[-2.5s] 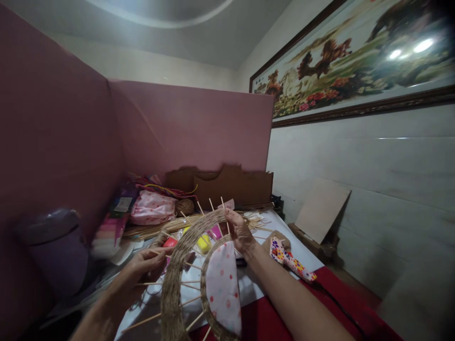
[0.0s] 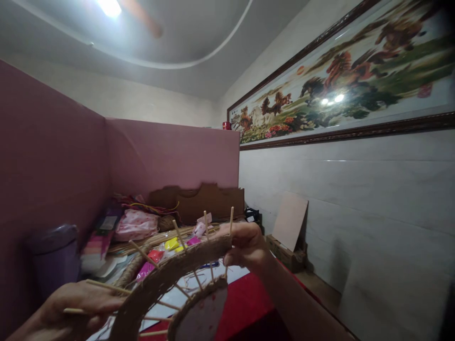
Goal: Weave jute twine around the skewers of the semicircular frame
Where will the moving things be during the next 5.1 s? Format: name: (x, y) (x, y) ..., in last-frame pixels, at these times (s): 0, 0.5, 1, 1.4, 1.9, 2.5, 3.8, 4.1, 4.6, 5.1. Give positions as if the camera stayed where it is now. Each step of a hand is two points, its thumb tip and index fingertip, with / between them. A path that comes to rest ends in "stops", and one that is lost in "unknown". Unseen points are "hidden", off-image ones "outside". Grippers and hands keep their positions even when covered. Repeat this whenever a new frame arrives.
semicircular jute and skewer frame: (181, 303) (187, 302) (194, 204) (194, 240) (208, 265) (195, 252) (197, 260) (198, 260) (196, 262) (200, 255)
strand of jute twine: hidden hidden (147, 211) (162, 255) (170, 282) (162, 273) stops
right hand: (224, 267)/(216, 244) (227, 245)/(223, 237) (229, 166)/(230, 162) (230, 244)/(227, 239) (216, 248)/(214, 260) (201, 242)/(198, 241) (202, 247)/(200, 245) (202, 248)/(199, 245) (201, 250)/(198, 247) (205, 244)/(200, 242)

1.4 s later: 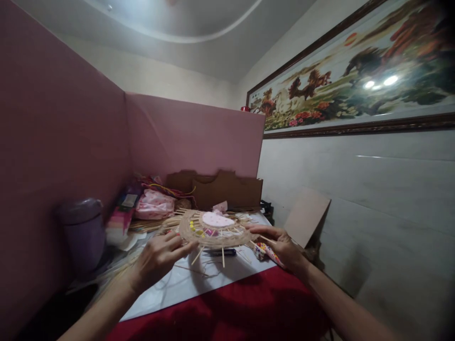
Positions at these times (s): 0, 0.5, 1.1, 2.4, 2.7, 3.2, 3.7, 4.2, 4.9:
semicircular jute and skewer frame: (215, 228) (226, 255) (213, 240) (215, 248) (216, 248) (215, 249) (218, 243) (216, 245) (216, 254)
strand of jute twine: (182, 240) (190, 267) (181, 256) (178, 251) (178, 250) (178, 254) (180, 253) (185, 256) (172, 250)
left hand: (183, 245)/(197, 243) (192, 279)/(204, 272) (181, 263)/(196, 255) (180, 254)/(177, 255) (178, 253)/(177, 253) (178, 257)/(177, 255) (179, 256)/(178, 256) (184, 258)/(183, 257) (175, 253)/(172, 254)
right hand: (256, 238)/(252, 232) (236, 239)/(233, 250) (220, 230)/(216, 229) (221, 235)/(218, 232) (221, 236)/(217, 233) (220, 238)/(216, 234) (223, 232)/(218, 230) (221, 235)/(215, 231) (219, 241)/(214, 240)

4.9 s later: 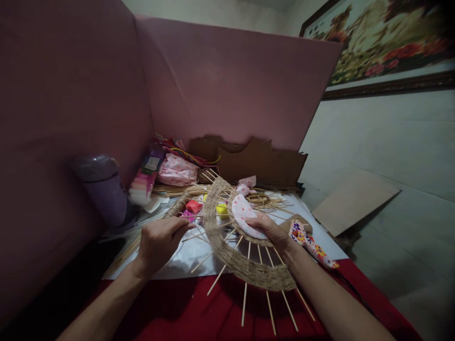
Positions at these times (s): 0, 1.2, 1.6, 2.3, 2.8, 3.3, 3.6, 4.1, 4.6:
semicircular jute and skewer frame: (240, 235) (239, 243) (240, 243) (239, 252) (236, 256) (234, 262) (231, 265) (231, 263) (233, 273)
strand of jute twine: (190, 223) (190, 222) (192, 222) (180, 214) (178, 214) (179, 219) (178, 223) (180, 222) (170, 208)
left hand: (193, 227)/(190, 226) (190, 225)/(189, 222) (191, 225)/(191, 223) (182, 217)/(181, 215) (185, 220)/(178, 221) (181, 219)/(177, 221) (179, 223)/(174, 226) (185, 223)/(181, 226) (178, 212)/(179, 216)
right hand: (246, 221)/(239, 218) (243, 229)/(238, 225) (245, 229)/(236, 223) (243, 237)/(239, 235) (239, 241)/(235, 239) (237, 248)/(232, 245) (237, 251)/(230, 246) (240, 251)/(231, 245) (245, 262)/(238, 257)

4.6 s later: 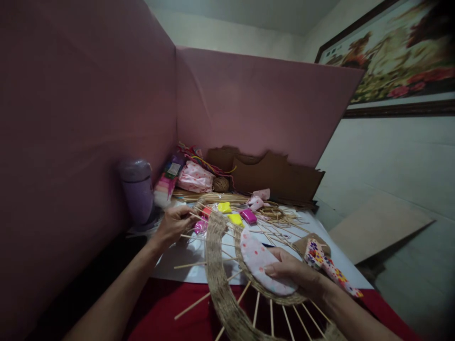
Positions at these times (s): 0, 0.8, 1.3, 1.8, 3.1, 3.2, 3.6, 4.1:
semicircular jute and skewer frame: (252, 282) (260, 301) (259, 309) (257, 309) (249, 321) (251, 319) (259, 308) (260, 306)
strand of jute twine: (193, 211) (202, 221) (200, 220) (201, 223) (210, 235) (207, 230) (210, 237) (209, 230)
left hand: (200, 216)/(199, 219) (201, 223)/(201, 226) (203, 223)/(201, 226) (210, 225)/(206, 229) (214, 232)/(209, 235) (212, 230)/(208, 234) (212, 238)/(209, 241) (208, 231)/(206, 236)
right hand: (265, 273)/(256, 267) (280, 297)/(273, 291) (284, 309)/(274, 301) (287, 319)/(271, 306) (278, 328)/(270, 316) (278, 325)/(271, 314) (284, 312)/(278, 307) (292, 327)/(278, 311)

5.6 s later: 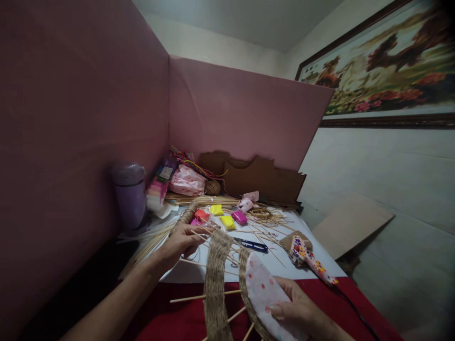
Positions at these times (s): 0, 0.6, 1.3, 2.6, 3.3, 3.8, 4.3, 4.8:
semicircular jute and skewer frame: (245, 297) (249, 295) (249, 296) (244, 290) (237, 284) (236, 287) stops
strand of jute twine: (205, 237) (203, 235) (205, 233) (207, 241) (205, 229) (201, 232) (203, 229) (200, 227)
left hand: (205, 241)/(212, 240) (204, 237)/(210, 234) (205, 238)/(210, 235) (203, 243)/(211, 245) (204, 232)/(209, 223) (199, 233)/(209, 222) (202, 232)/(205, 224) (199, 229)/(201, 229)
right hand: (274, 314)/(257, 297) (275, 308)/(264, 298) (273, 307)/(263, 296) (266, 297)/(259, 290) (260, 295)/(251, 283) (263, 304)/(252, 289) (262, 303)/(251, 290) (259, 300)/(248, 284)

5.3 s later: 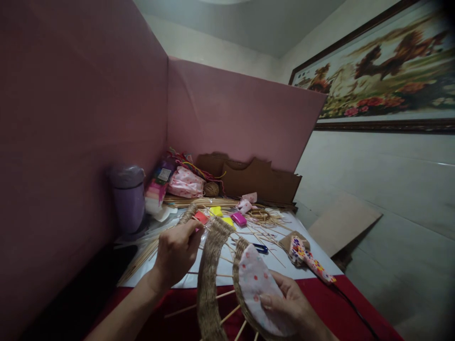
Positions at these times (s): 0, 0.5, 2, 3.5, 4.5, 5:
semicircular jute and skewer frame: (237, 289) (239, 287) (231, 295) stops
left hand: (202, 231)/(203, 234) (199, 231)/(205, 231) (208, 235)/(204, 237) (208, 237)/(205, 231) (209, 225)/(200, 233) (206, 221)/(199, 236)
right hand: (263, 300)/(251, 285) (264, 299)/(252, 286) (214, 245)/(210, 240) (221, 233)/(221, 239) (220, 237)/(220, 240) (220, 238)/(220, 242)

